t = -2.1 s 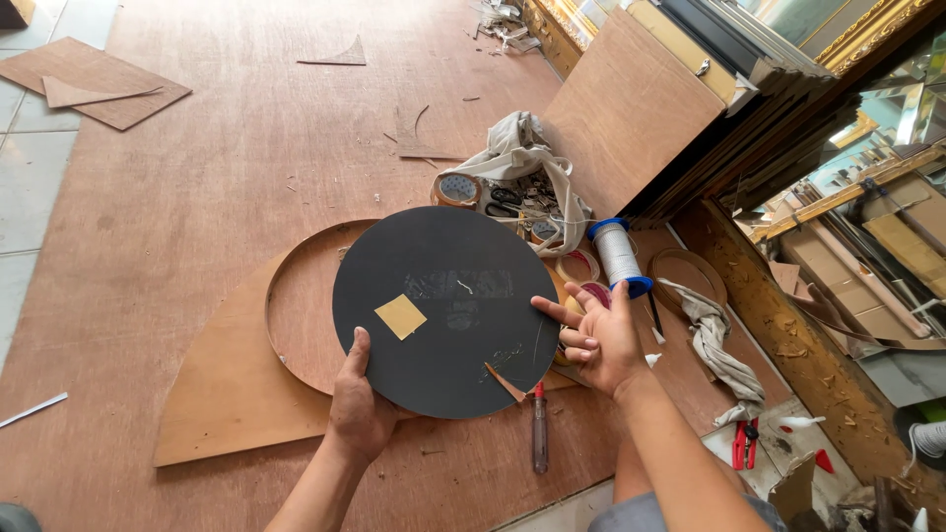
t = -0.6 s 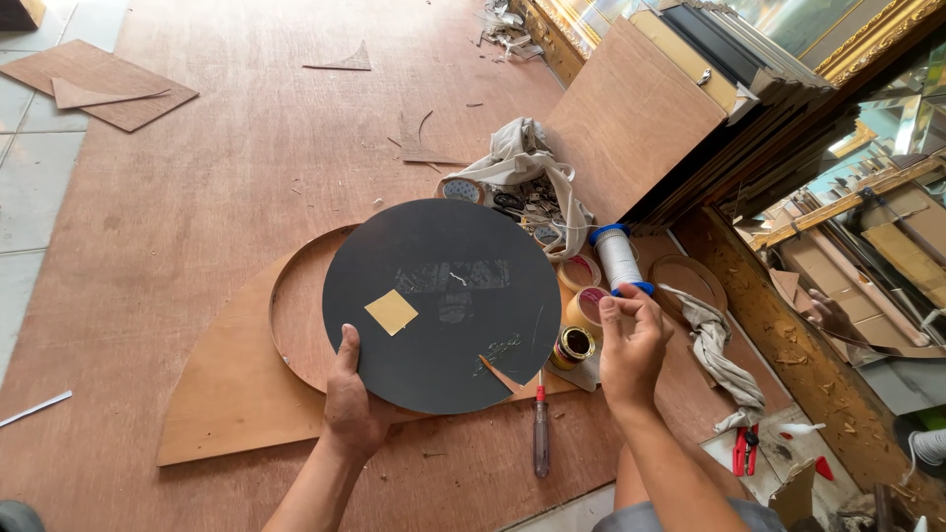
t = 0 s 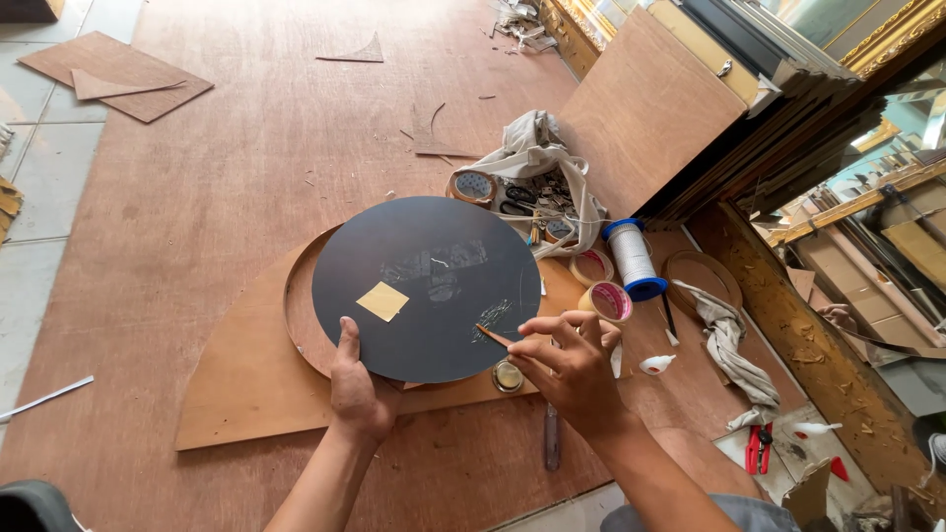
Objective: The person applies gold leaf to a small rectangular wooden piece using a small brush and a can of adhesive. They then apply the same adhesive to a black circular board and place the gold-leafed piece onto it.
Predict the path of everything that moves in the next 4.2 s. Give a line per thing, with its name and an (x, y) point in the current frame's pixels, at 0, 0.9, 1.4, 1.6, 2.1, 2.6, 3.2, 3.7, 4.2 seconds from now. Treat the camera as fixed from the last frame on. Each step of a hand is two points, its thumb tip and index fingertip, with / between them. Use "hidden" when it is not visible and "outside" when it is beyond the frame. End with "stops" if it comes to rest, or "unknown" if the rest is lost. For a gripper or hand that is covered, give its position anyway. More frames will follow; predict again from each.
thin wooden glue spreader: (495, 337) (501, 346) (523, 322) (516, 328) (505, 340) (497, 348) (500, 353) (519, 345) (513, 344)
right hand: (509, 354)/(515, 357) (514, 351)/(517, 350) (537, 337)/(538, 333) (531, 341)/(533, 338) (521, 353)/(521, 347) (512, 360)/(512, 354) (513, 364)/(514, 358) (539, 356)/(537, 347) (525, 356)/(525, 348)

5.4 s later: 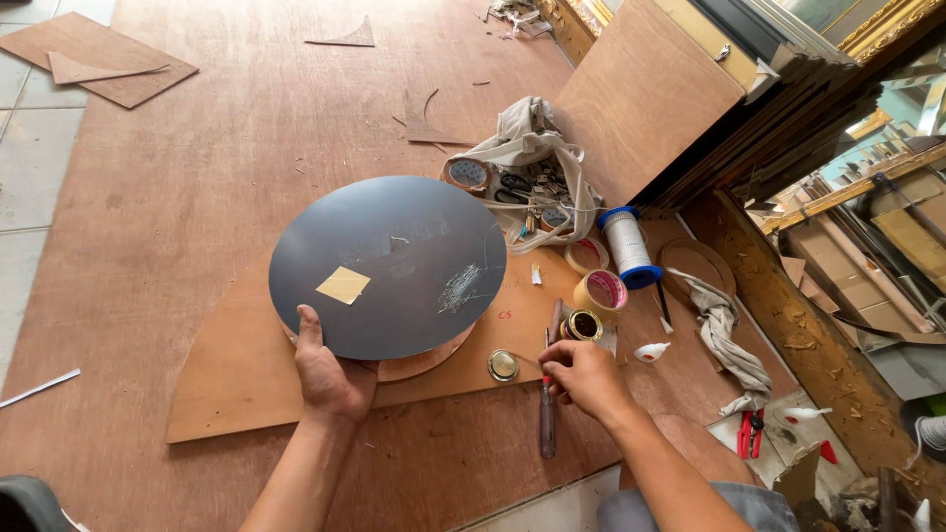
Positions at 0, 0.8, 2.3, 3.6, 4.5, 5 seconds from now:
black circular board: (389, 267) (451, 307) (475, 247) (415, 273) (431, 278) (448, 288)
thin wooden glue spreader: (532, 364) hidden hidden hidden (583, 321) (600, 315)
left hand: (294, 301)/(335, 289) (331, 290)/(378, 290) (465, 386)/(474, 340) (414, 338)/(420, 324) (390, 322)/(408, 307) (400, 322)/(416, 310)
right hand: (547, 367)/(540, 361) (619, 302)/(581, 315) (610, 288)/(581, 292) (566, 323)/(566, 318) (589, 326)/(586, 317) (614, 314)/(615, 306)

